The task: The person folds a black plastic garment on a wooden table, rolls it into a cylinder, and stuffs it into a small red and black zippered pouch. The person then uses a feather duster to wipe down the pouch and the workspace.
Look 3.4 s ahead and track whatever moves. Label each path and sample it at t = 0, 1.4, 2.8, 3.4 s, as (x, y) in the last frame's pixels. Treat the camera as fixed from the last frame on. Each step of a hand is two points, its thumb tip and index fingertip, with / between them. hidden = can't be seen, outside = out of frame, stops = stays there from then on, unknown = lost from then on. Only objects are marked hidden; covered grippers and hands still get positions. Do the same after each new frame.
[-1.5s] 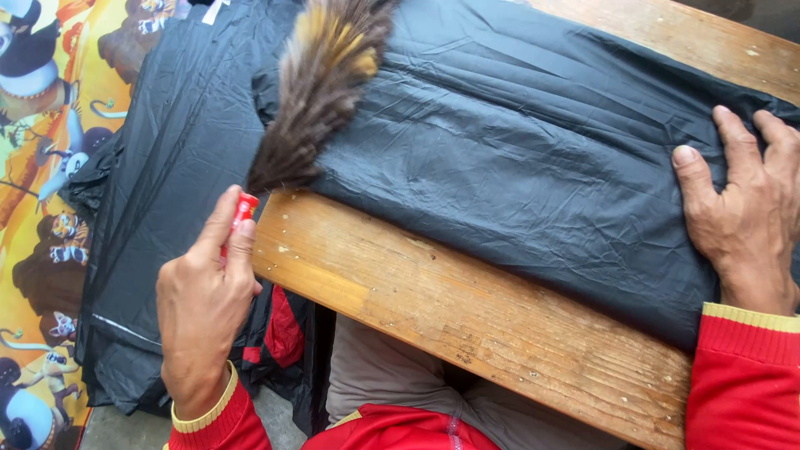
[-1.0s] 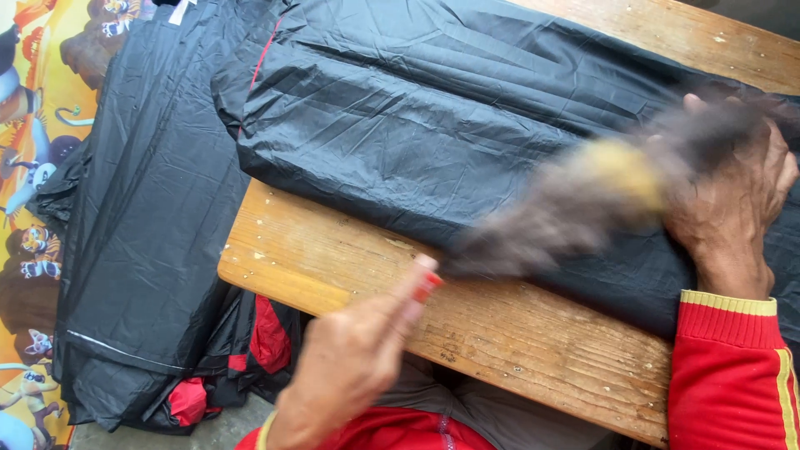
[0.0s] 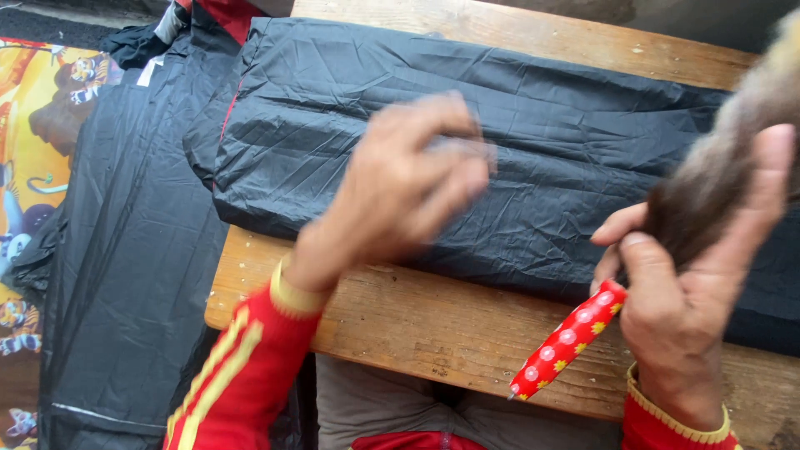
brown feather duster with red handle: (706, 194) (465, 192) (689, 231) (604, 191)
left hand: (482, 174)/(483, 155) (493, 133)/(486, 50) (505, 133)/(490, 57) (504, 130)/(487, 57)
right hand: (634, 235)/(779, 140) (491, 260)/(494, 208) (686, 300)/(698, 260) (592, 283)/(608, 225)

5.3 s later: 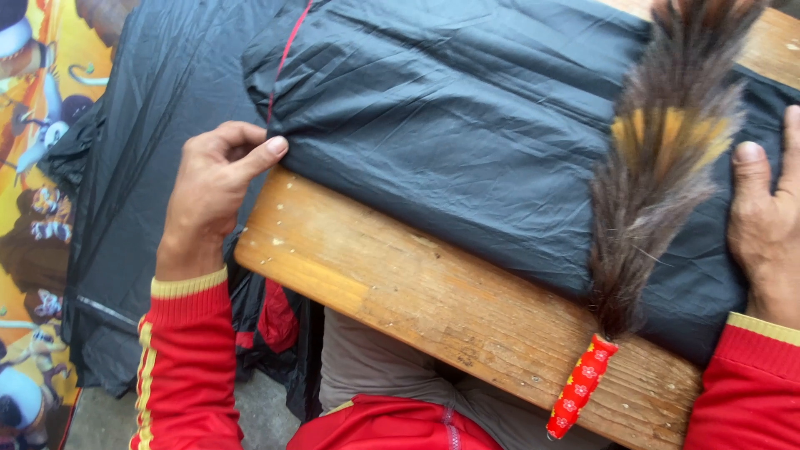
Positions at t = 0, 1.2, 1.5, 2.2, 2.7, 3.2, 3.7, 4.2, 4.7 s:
brown feather duster with red handle: (640, 210) (304, 95) (581, 177) (284, 81) (499, 189) (280, 79) (423, 161) (442, 108) outside
black plastic garment: (550, 144) (623, 170) stops
left hand: (277, 140)/(266, 136) (283, 218)/(277, 166) (465, 330)/(485, 272) (277, 204)/(266, 159) (425, 314)/(446, 271) (308, 228)/(290, 168) (367, 281)/(376, 239) (409, 260)/(402, 202) (730, 181)/(774, 127)
right hand: (753, 147)/(792, 113) (759, 146)/outside (730, 176)/(794, 136) (753, 149)/outside (756, 151)/outside (757, 151)/outside (760, 153)/outside outside outside

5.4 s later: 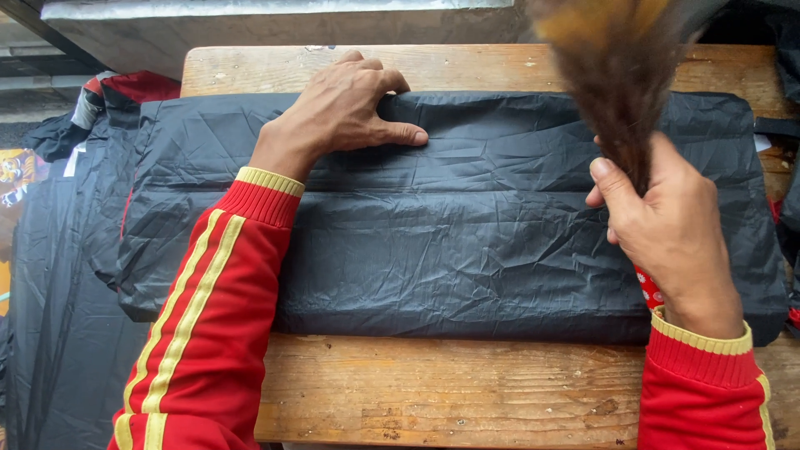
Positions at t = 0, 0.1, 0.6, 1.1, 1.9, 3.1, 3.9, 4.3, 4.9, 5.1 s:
brown feather duster with red handle: (619, 94) (589, 104) (446, 168) (688, 228) (598, 222) (758, 211) (571, 84) (706, 202) (541, 241) (556, 236)
black plastic garment: (450, 212) (450, 212) (387, 218) (387, 218) (387, 218) (434, 218) (452, 222) (372, 223) (428, 231) (432, 229)
left hand: (427, 143)/(399, 94) (426, 146)/(396, 98) (395, 93)/(384, 92) (419, 111)/(388, 97) (410, 100)/(390, 95) (421, 108)/(386, 90) (344, 131)/(330, 108) (265, 215)/(251, 251) (342, 291)/(341, 306) (359, 296)/(361, 317)
right hand: (601, 165)/(598, 157) (596, 170)/(599, 167) (524, 244)/(508, 186) (712, 313)/(713, 257) (623, 300)/(620, 245) (760, 277)/(766, 248) (605, 163)/(610, 148) (715, 220)/(743, 274) (543, 356)/(592, 290) (573, 373)/(593, 322)

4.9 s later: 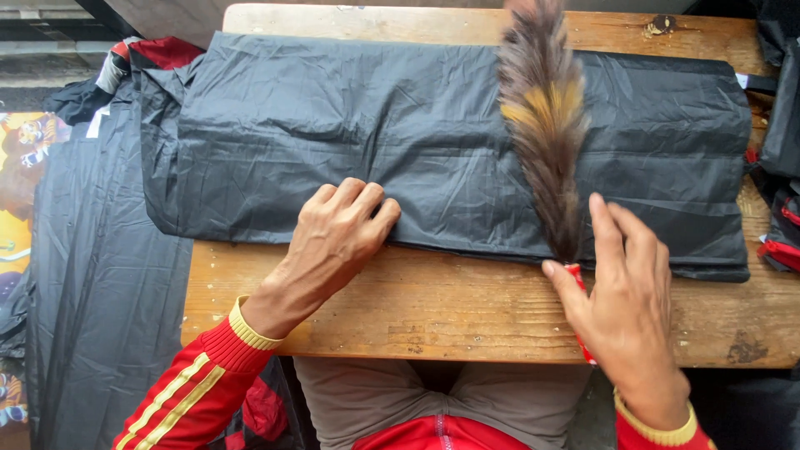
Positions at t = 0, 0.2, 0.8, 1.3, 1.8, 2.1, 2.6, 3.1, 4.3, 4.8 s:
brown feather duster with red handle: (552, 162) (564, 165) (456, 179) (730, 144) (645, 174) (749, 167) (494, 165) (496, 158) (549, 230) (206, 183)
left hand: (377, 207)/(376, 219) (391, 215)/(393, 231) (472, 256)/(457, 177) (474, 258)/(482, 160) (475, 257)/(483, 162) (473, 257)/(482, 162) (472, 257)/(497, 179) (562, 333)/(535, 277) (486, 327)/(473, 338) (194, 289)/(201, 314)
right hand: (552, 267)/(597, 199) (577, 288)/(595, 237) (495, 285)/(496, 241) (705, 267)/(729, 229) (666, 275)/(674, 243) (733, 271)/(752, 240) (513, 255)/(522, 214) (600, 124)/(623, 97) (625, 126)/(645, 101) (605, 126)/(625, 100)

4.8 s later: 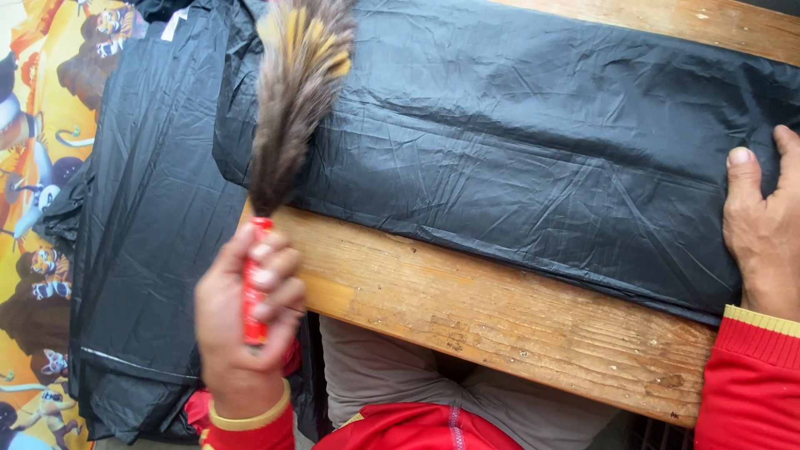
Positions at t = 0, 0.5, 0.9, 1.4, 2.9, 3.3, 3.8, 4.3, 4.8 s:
brown feather duster with red handle: (285, 119) (619, 240) (282, 116) (646, 157) (458, 264) (724, 336) (776, 343) (702, 329) (444, 225)
black plastic garment: (538, 144) (538, 144) (538, 144) (538, 144) (579, 140) (574, 136) (574, 141) (571, 136) (554, 136)
left hand: (250, 228)/(254, 256) (531, 325)/(546, 327) (252, 221)/(267, 213) (557, 305)/(554, 258) (447, 171)/(442, 170) (450, 159)/(441, 164) (457, 162)/(448, 164) (467, 140)/(457, 142) (459, 151)/(454, 157)
right hand: (744, 153)/(782, 128) (747, 180)/(776, 135) (746, 152)/(784, 128) unknown

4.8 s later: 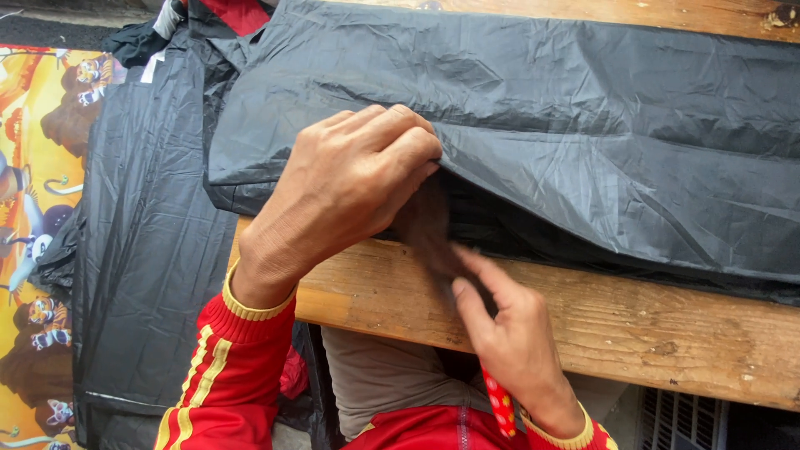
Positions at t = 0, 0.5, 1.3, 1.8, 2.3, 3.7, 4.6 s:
brown feather duster with red handle: (428, 225) (441, 224) (593, 281) (779, 323) outside (408, 102) (633, 174)
black plastic garment: (525, 131) (531, 137) (540, 129) (530, 146) (512, 148) stops
left hand: (427, 152)/(423, 157) (426, 158)/(425, 167) (421, 165)/(424, 166) (411, 211)/(412, 211) (431, 245)/(456, 209) (356, 228)/(341, 172) (361, 232)/(350, 175)
right hand: (452, 293)/(443, 255) (480, 286)/(467, 247) (631, 322)/(615, 289) (769, 347)/outside (796, 332)/outside (487, 116)/(455, 112) (698, 255)/(678, 219)

